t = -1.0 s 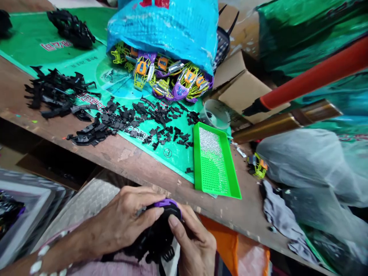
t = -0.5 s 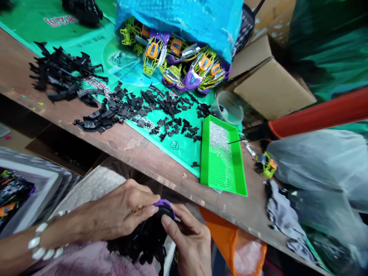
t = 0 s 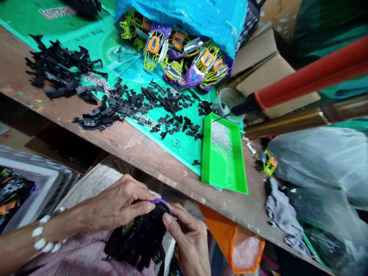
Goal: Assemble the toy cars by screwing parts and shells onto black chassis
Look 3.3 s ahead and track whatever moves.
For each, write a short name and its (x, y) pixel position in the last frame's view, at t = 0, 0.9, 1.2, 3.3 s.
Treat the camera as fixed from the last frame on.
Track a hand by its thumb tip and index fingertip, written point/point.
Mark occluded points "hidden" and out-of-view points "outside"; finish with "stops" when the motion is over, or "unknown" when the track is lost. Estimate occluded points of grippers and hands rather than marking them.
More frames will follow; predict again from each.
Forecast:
purple and lime toy car with black chassis: (140, 236) (167, 188) (183, 183) (177, 181)
orange electric screwdriver: (313, 75) (313, 75) (313, 75) outside
left hand: (156, 204)/(158, 214) (189, 150)/(187, 153) (203, 140)/(200, 140) (189, 147)/(193, 153)
right hand: (163, 217)/(160, 206) (200, 168)/(194, 156) (219, 159)/(209, 148) (317, 144)/(340, 138)

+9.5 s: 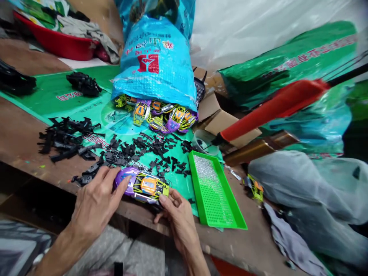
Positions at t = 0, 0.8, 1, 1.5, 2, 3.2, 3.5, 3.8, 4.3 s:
purple and lime toy car with black chassis: (143, 186) (152, 188) (152, 188) (149, 188) (148, 187) (154, 186) (149, 180) (149, 185) (150, 187)
small black plastic clip: hidden (144, 146) (141, 149) (174, 157) (170, 188) hidden hidden hidden hidden
black plastic spoiler: hidden hidden hidden hidden hidden hidden (92, 134) (108, 125) (189, 179)
left hand: (126, 177)/(122, 171) (166, 199)/(162, 178) (165, 197)/(161, 176) (157, 199)/(157, 177) (149, 193)/(154, 176) (157, 188)/(158, 175) (161, 185)/(162, 178) (158, 188)/(155, 176) (152, 191)/(156, 176)
right hand: (159, 196)/(158, 189) (142, 148)/(141, 147) (137, 149)/(140, 147) (171, 159)/(173, 165) (173, 192)/(165, 183) (135, 136)/(135, 137) (97, 140)/(92, 143) (107, 130)/(108, 131) (182, 178)/(186, 184)

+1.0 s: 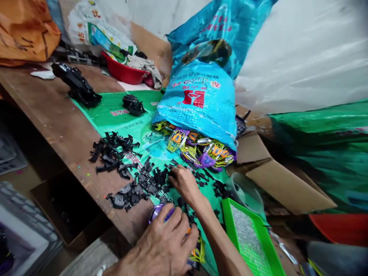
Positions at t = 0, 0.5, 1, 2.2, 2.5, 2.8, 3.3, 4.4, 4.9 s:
purple and lime toy car with black chassis: (181, 236) (178, 234) (177, 232) (185, 234) (174, 218) (178, 229) (181, 234) (184, 235) (185, 237)
small black plastic clip: (170, 176) (216, 206) (204, 246) hidden hidden hidden hidden hidden hidden
black plastic spoiler: hidden hidden hidden hidden (133, 151) (154, 150) (227, 241) (204, 250) (204, 251)
left hand: (198, 257)/(195, 225) (185, 254)/(189, 223) (176, 241)/(187, 221) (188, 239)/(192, 222) (188, 231)/(190, 223) (189, 239)/(188, 221) (182, 241)/(190, 222) (182, 247)/(198, 226) (187, 248)/(196, 227)
right hand: (166, 175)/(169, 173) (213, 209)/(213, 216) (209, 255)/(197, 234) (169, 162)/(168, 163) (134, 157)/(129, 159) (152, 155)/(150, 155) (225, 240)/(227, 249) (220, 251)/(216, 262) (213, 248)/(216, 265)

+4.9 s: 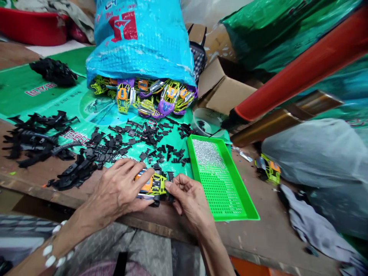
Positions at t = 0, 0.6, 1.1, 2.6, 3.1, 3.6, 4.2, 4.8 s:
purple and lime toy car with black chassis: (144, 184) (142, 179) (140, 180) (169, 190) stops
orange electric screwdriver: (302, 71) (302, 71) (302, 71) outside outside outside outside (347, 162)
black plastic spoiler: (170, 186) (165, 180) (163, 179) (199, 197) stops
left hand: (149, 191)/(152, 172) (145, 186)/(148, 169) (140, 182)/(148, 169) (170, 199)/(186, 188) (169, 196)/(183, 187) (171, 196)/(184, 188) (176, 203)/(188, 187) (175, 203)/(186, 189)
right hand: (165, 181)/(175, 192) (169, 180)/(170, 190) (168, 189)/(171, 178) (285, 165)/(305, 158) (278, 166)/(307, 155) (268, 166)/(289, 165) (281, 153)/(335, 130) (255, 161)/(289, 141)

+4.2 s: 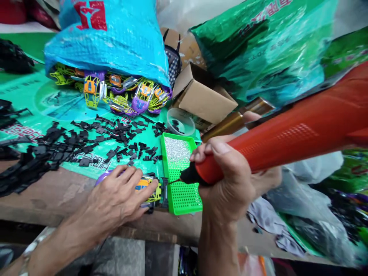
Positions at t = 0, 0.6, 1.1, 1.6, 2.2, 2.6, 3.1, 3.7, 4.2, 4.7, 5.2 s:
orange electric screwdriver: (287, 134) (248, 146) (248, 148) (296, 162) (338, 174) (324, 167) (312, 169) (307, 172) (301, 165) (304, 168) (307, 169)
left hand: (143, 199)/(155, 182) (142, 200)/(153, 184) (143, 200)/(153, 184) (144, 197)/(154, 184) (136, 190)/(155, 185) (136, 191)/(156, 185) (137, 193)/(156, 184) (139, 195)/(156, 185) (141, 198)/(156, 183) (139, 194)/(155, 185) (141, 194)/(154, 183)
right hand: (215, 141)/(248, 120) (199, 150)/(223, 131) (198, 150)/(221, 133) unknown

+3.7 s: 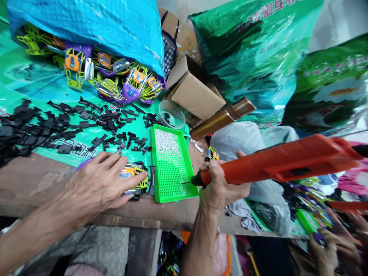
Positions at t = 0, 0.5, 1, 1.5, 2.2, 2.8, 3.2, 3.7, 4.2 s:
orange electric screwdriver: (276, 163) (273, 156) (275, 159) (278, 159) (281, 161) (252, 154) (232, 150) (235, 150) (236, 153)
right hand: (212, 159)/(238, 153) (210, 157)/(235, 152) (213, 158)/(237, 153) (211, 158)/(235, 153) (233, 149)/(246, 148) unknown

